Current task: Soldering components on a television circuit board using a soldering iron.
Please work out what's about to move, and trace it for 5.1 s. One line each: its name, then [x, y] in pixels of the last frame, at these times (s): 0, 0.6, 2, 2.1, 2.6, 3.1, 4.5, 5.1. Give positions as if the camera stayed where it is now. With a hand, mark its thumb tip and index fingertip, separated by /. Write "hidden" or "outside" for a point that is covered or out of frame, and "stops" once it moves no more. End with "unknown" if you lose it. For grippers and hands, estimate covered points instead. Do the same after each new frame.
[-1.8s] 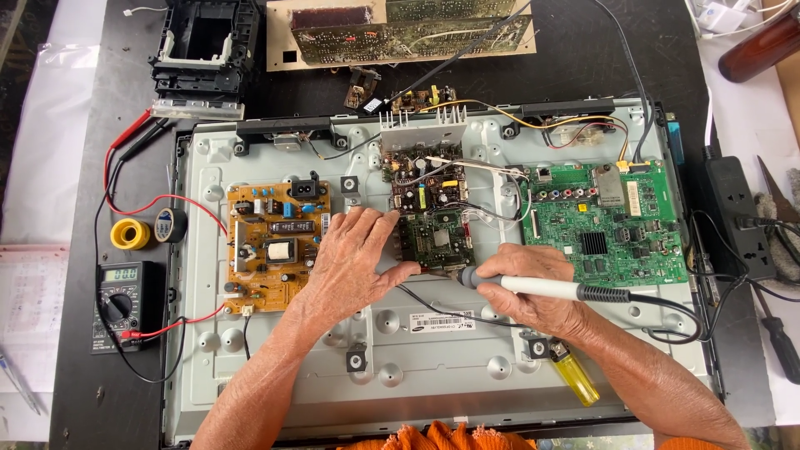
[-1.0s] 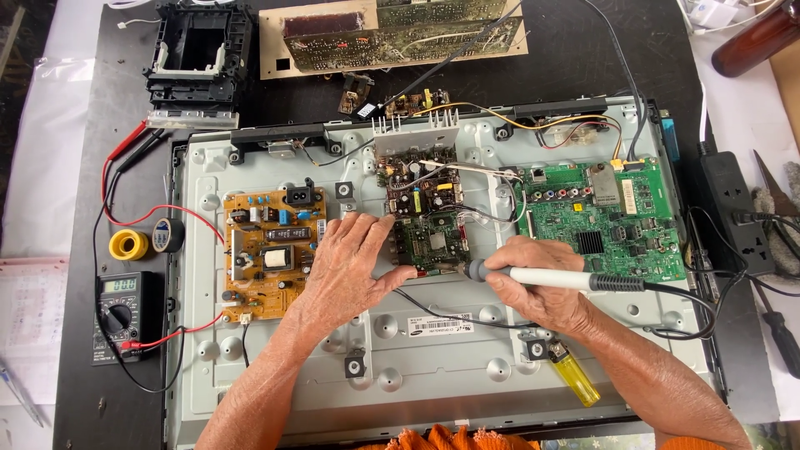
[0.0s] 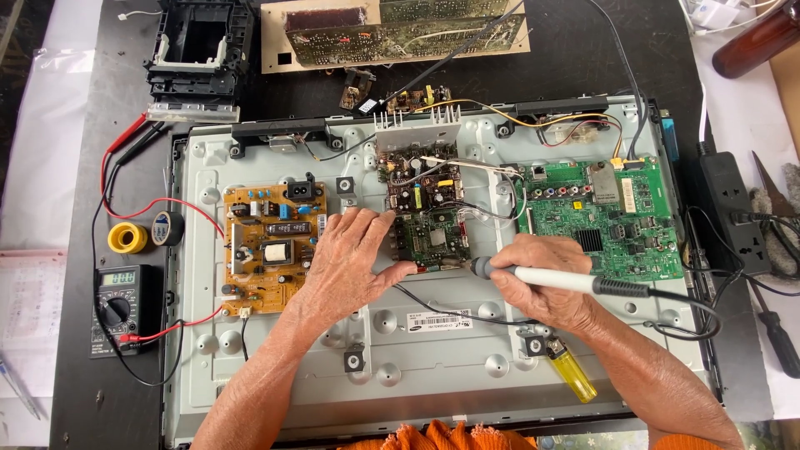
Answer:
white soldering iron: [542, 278] [534, 285] [532, 283] [526, 285] [520, 285] [527, 287] [515, 265] [518, 262]
right hand: [489, 269]/[492, 264] [482, 272]/[482, 266] [479, 273]/[479, 265] [475, 275]/[475, 267] [466, 277]/[469, 268] [470, 292]/[472, 265] [472, 273]/[470, 249] [481, 268]/[480, 250]

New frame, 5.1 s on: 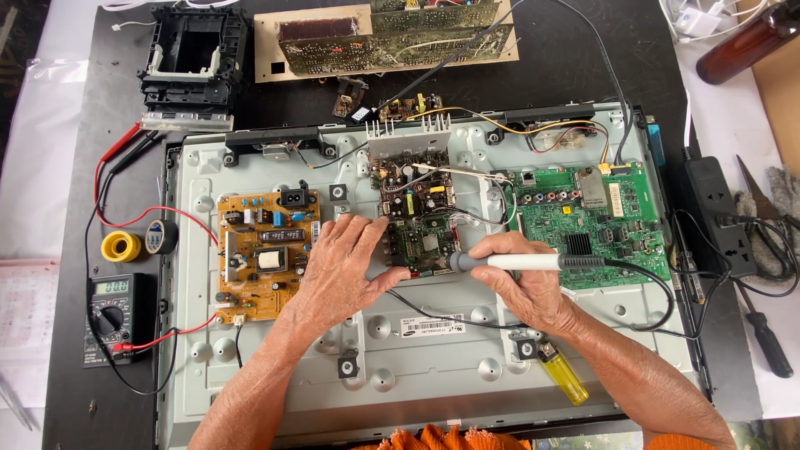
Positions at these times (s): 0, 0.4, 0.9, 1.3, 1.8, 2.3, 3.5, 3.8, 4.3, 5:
white soldering iron: [511, 261] [523, 259] [581, 227] [571, 232] stops
right hand: [475, 268]/[474, 250] [485, 261]/[485, 248] [548, 219]/[538, 216] [533, 222]/[526, 222] [537, 222]/[530, 220] [530, 219]/[523, 218] [525, 225]/[520, 224] [531, 226]/[525, 226] stops

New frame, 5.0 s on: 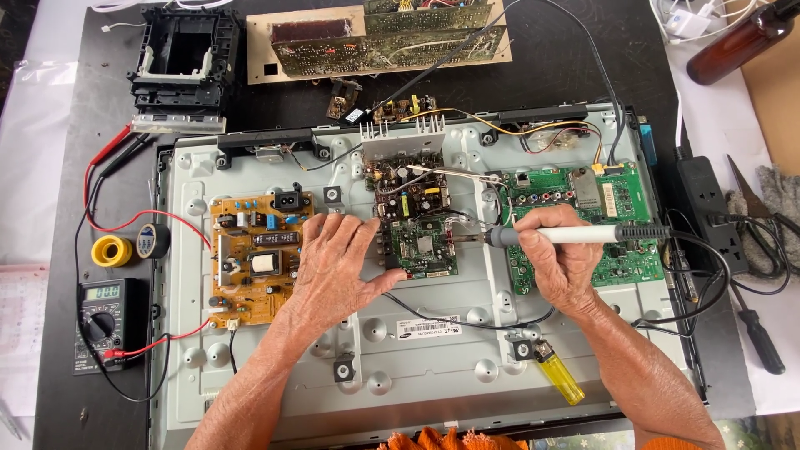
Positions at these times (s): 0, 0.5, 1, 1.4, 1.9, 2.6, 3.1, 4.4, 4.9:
white soldering iron: [560, 235] [557, 236] [495, 365] [482, 358] [480, 357] [490, 353] [486, 355] [526, 327] [531, 324]
right hand: [526, 226]/[519, 226] [524, 227]/[516, 226] [469, 346]/[466, 335] [460, 336]/[457, 321] [456, 330]/[457, 320] [458, 329]/[464, 318] [452, 326]/[468, 320] [486, 297]/[514, 307] [494, 294]/[520, 307]

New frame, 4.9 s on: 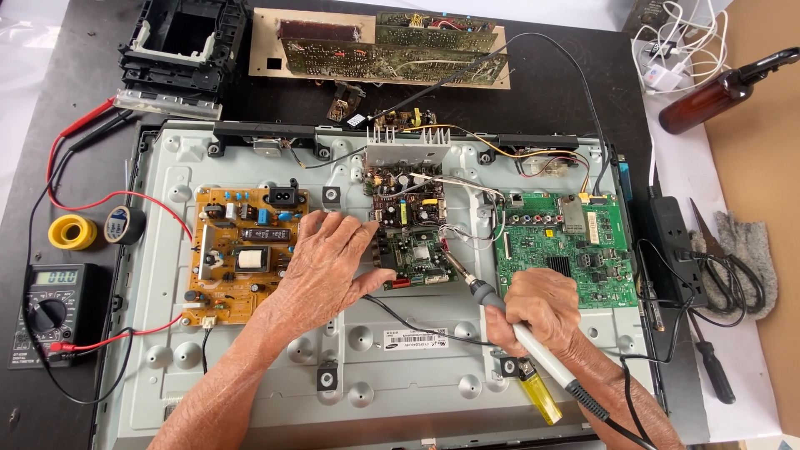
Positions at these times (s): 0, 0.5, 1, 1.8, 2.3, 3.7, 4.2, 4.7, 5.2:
white soldering iron: [525, 337] [526, 328] [537, 317] [542, 317] [533, 314] [538, 306] [535, 308] [535, 309] [528, 312]
right hand: [491, 306]/[514, 320] [490, 295]/[514, 311] [501, 286]/[525, 302] [504, 282]/[529, 301] [497, 283]/[522, 299] [501, 272]/[525, 292] [498, 274]/[523, 293] [497, 277]/[525, 294] [491, 279]/[519, 298]

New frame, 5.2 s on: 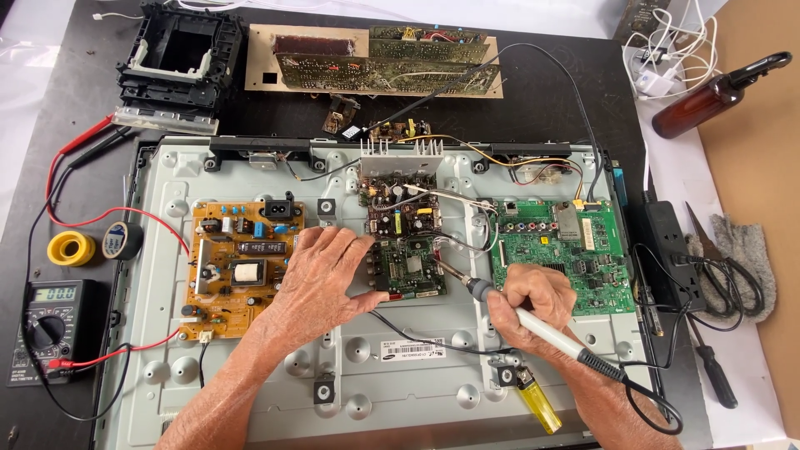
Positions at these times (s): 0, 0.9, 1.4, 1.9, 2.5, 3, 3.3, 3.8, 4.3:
right hand: [489, 288]/[518, 307] [489, 289]/[516, 307] [492, 288]/[518, 304] [490, 288]/[501, 281] [500, 288]/[513, 273] [498, 279]/[510, 268] [494, 276]/[504, 267] [499, 277]/[507, 268] [493, 279]/[501, 271]

